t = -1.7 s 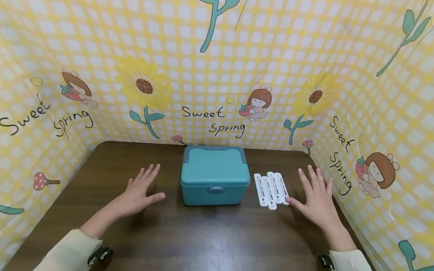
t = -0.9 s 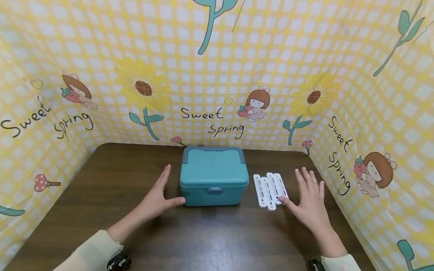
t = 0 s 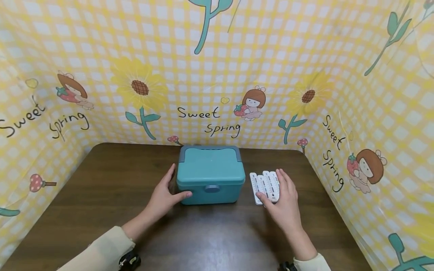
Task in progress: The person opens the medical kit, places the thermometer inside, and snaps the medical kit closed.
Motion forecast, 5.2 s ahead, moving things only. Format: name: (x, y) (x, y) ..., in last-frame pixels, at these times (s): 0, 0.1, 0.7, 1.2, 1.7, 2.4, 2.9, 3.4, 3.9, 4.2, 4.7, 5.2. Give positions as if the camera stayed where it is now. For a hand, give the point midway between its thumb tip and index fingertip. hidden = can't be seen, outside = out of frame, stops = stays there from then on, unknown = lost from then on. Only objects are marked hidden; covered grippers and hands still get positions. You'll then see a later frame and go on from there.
right hand: (259, 181) (257, 181) (243, 183) (231, 185) (222, 185) (208, 186) (205, 186) (206, 186) (207, 186) (208, 186) (208, 191) (208, 193)

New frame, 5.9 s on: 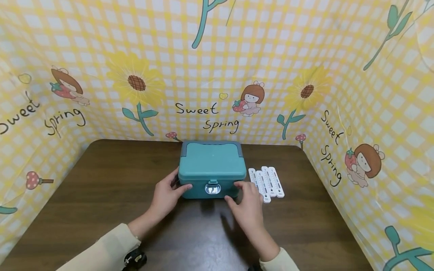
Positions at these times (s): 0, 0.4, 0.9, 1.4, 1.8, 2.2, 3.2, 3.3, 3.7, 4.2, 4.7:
left hand: (181, 173) (179, 173) (178, 170) (178, 170) (178, 170) (178, 167) (178, 147) stops
right hand: (223, 189) (235, 186) (238, 177) (235, 175) (235, 177) (236, 174) (236, 151) (235, 149) (233, 147) stops

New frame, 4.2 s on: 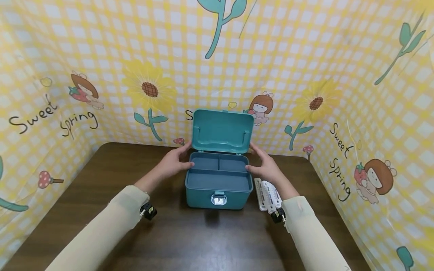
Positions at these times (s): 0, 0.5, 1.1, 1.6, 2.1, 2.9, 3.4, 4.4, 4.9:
left hand: (187, 151) (187, 153) (187, 156) (187, 156) (186, 157) (183, 161) (183, 173) (188, 180) (189, 179)
right hand: (240, 154) (239, 155) (238, 158) (238, 158) (239, 159) (242, 162) (251, 170) (274, 191) (280, 194)

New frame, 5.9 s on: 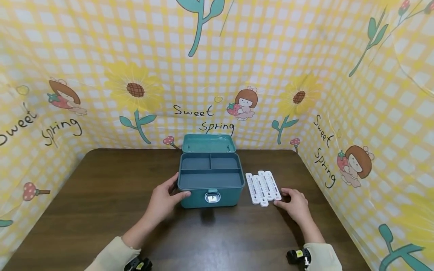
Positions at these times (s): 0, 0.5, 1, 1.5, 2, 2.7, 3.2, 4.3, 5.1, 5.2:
white cased thermometer: (273, 185) (273, 184) (274, 182) (274, 175) (264, 161) (245, 163) (238, 172) (224, 172) (212, 174) (211, 174)
right hand: (270, 194) (269, 195) (274, 192) (275, 185) (271, 173) (256, 169) (249, 171) (234, 171) (223, 174) (221, 174)

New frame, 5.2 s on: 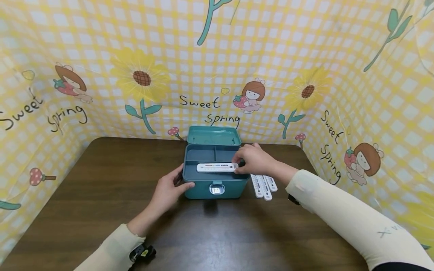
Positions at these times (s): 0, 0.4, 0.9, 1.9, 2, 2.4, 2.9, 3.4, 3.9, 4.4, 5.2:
white cased thermometer: (218, 167) (212, 168) (208, 168) stops
white cased thermometer: (271, 183) (271, 183) (271, 183) (271, 183) (271, 183) (271, 183) (271, 183) (271, 183) (271, 183) (275, 177) (274, 174)
right hand: (226, 168) (221, 169) (217, 169) (216, 169) (216, 169) (218, 168) (242, 159) (267, 173) (267, 182) stops

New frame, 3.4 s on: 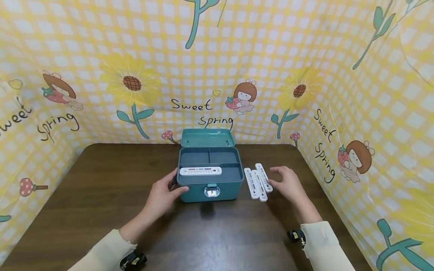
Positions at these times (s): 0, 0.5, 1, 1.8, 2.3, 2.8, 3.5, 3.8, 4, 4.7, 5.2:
white cased thermometer: (264, 178) (264, 178) (265, 178) (264, 175) (265, 172) (266, 165) (264, 160) (260, 161) (256, 164) (239, 173) (232, 177)
right hand: (262, 173) (262, 183) (261, 185) (261, 185) (265, 180) (267, 174) (270, 167) (268, 166) (263, 167) (251, 170) (245, 172)

